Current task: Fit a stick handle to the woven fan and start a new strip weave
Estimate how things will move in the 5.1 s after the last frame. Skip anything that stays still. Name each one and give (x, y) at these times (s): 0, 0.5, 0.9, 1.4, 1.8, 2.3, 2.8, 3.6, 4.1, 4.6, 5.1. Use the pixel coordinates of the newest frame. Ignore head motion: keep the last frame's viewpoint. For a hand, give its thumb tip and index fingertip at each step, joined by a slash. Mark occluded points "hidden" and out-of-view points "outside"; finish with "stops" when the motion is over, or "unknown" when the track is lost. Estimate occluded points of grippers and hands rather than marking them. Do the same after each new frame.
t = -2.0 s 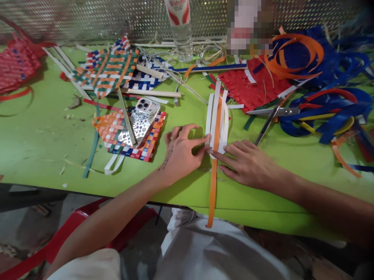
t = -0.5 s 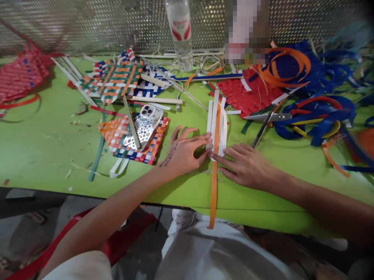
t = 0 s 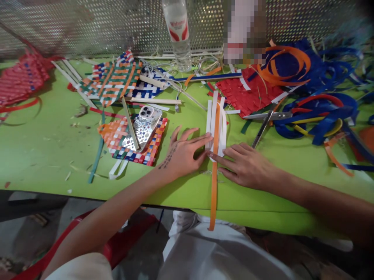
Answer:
slim metal craft knife: (265, 126) (265, 126) (265, 126) (265, 126) (265, 126) (265, 126) (291, 128) (241, 147) (231, 145) (235, 157) (240, 160)
left hand: (208, 151)/(214, 137) (209, 151)/(214, 136) (208, 151)/(215, 139) (209, 151)/(214, 139) (209, 151)/(214, 139) (209, 151)/(214, 140) (209, 151)/(215, 141) (210, 151)/(215, 140) (209, 151)/(212, 146) (205, 148)/(216, 142) (206, 147)/(216, 144)
right hand: (219, 167)/(208, 153) (219, 167)/(210, 153) (220, 167)/(210, 154) (223, 162)/(220, 156) (226, 152)/(223, 155) (243, 137)/(250, 141) (258, 130)/(262, 132) (210, 143)/(217, 157) (206, 143)/(214, 155) (206, 151)/(214, 158) (211, 153)/(210, 155)

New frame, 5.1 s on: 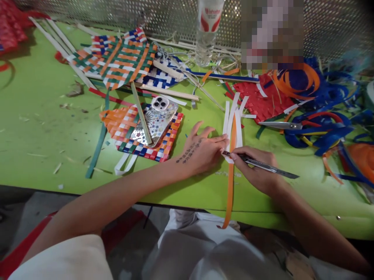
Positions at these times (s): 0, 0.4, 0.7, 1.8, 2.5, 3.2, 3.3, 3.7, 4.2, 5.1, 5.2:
slim metal craft knife: (261, 165) (258, 168) (254, 177) (250, 182) (252, 187) (248, 183) (248, 183) (247, 181) (250, 186) (247, 180) (247, 182)
right hand: (232, 155)/(228, 157) (231, 166)/(225, 162) (232, 172)/(225, 166) (232, 172)/(228, 173) (236, 173)/(228, 175) (235, 172)/(225, 168) (235, 172)/(224, 168) (236, 171)/(223, 165) (235, 172)/(228, 172) (235, 169)/(224, 165) (235, 170)/(225, 166)

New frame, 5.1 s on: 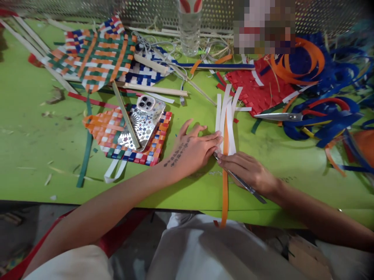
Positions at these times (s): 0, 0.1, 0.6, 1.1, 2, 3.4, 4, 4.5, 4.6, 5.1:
slim metal craft knife: (241, 180) (241, 182) (247, 185) (245, 185) (246, 187) (288, 120) (288, 115) (289, 111) stops
left hand: (217, 145)/(223, 139) (217, 146)/(223, 140) (216, 146)/(224, 140) (217, 146)/(224, 140) (218, 146)/(224, 140) (217, 146)/(221, 141) (218, 149)/(221, 139) (219, 150)/(222, 142) (219, 151)/(222, 143) (220, 150)/(221, 147)
right hand: (229, 169)/(217, 166) (229, 169)/(218, 167) (231, 171)/(221, 172) (231, 170)/(221, 171) (232, 172)/(221, 174) (292, 112)/(289, 113) (225, 129)/(231, 130) (219, 119)/(230, 117) (222, 119)/(229, 114) (226, 125)/(222, 124)

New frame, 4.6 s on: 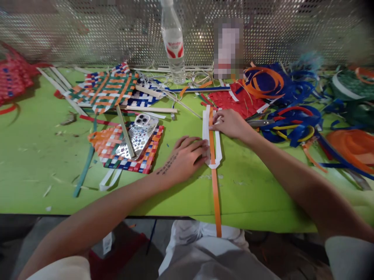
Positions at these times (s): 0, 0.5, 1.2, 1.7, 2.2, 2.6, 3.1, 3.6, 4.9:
left hand: (207, 156)/(210, 150) (207, 155)/(209, 154) (207, 158)/(212, 148) (208, 159)/(210, 149) (209, 158)/(213, 144) (209, 158)/(215, 150) (210, 158)/(216, 150) (212, 162)/(210, 160) (212, 169)/(212, 164)
right hand: (208, 129)/(214, 125) (211, 134)/(209, 134) (213, 134)/(207, 134) (213, 135)/(204, 125) (214, 134)/(204, 126) (214, 134)/(204, 129) (225, 167)/(219, 163) stops

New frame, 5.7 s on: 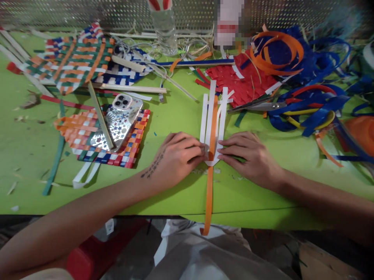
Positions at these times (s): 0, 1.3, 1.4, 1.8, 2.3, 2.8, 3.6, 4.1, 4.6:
left hand: (206, 156)/(203, 156) (206, 156)/(207, 154) (206, 157)/(206, 156) (210, 164)/(208, 157) (208, 163)/(207, 160) (210, 163)/(209, 158) (205, 151)/(207, 148) (209, 163)/(207, 155) (212, 169)/(212, 157)
right hand: (221, 156)/(217, 155) (221, 151)/(215, 148) (223, 158)/(215, 153) (223, 159)/(217, 157) (220, 162)/(215, 157) (219, 161)/(212, 156) (219, 153)/(214, 155) (219, 158)/(208, 160) (220, 156)/(208, 159)

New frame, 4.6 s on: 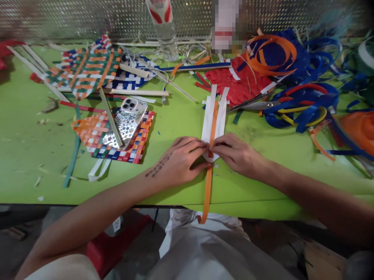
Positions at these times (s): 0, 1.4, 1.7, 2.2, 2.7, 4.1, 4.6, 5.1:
left hand: (211, 164)/(211, 153) (221, 128)/(225, 119) (220, 125)/(223, 109) (221, 126)/(225, 111) stops
right hand: (218, 152)/(207, 155) (210, 156)/(208, 156) (211, 156)/(204, 153) (212, 157)/(207, 154) (212, 158)/(210, 154) (212, 156)/(207, 152) (213, 155)/(209, 149) (216, 161)/(210, 162)

